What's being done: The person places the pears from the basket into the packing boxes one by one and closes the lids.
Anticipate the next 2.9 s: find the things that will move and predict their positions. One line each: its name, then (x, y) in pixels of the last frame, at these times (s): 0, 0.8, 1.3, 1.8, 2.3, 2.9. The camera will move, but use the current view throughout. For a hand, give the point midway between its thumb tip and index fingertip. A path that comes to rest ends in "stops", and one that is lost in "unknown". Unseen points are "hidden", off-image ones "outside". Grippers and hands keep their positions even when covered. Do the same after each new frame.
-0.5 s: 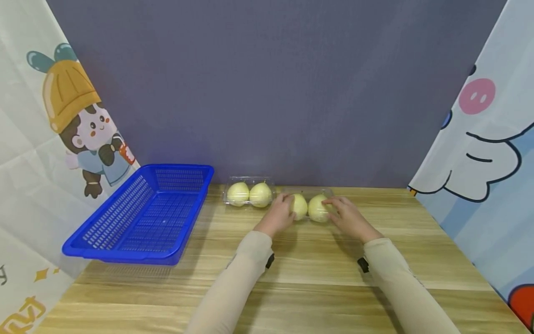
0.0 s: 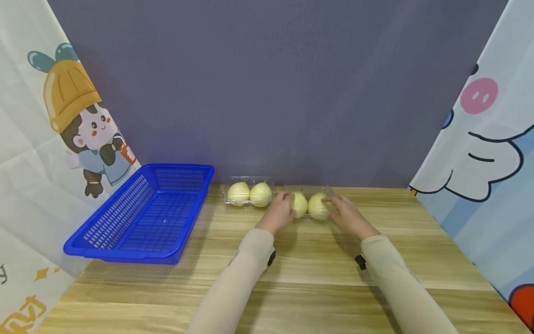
clear plastic box with two pears: (307, 204) (305, 198) (304, 195) stops
right hand: (328, 207) (325, 201) (324, 198) stops

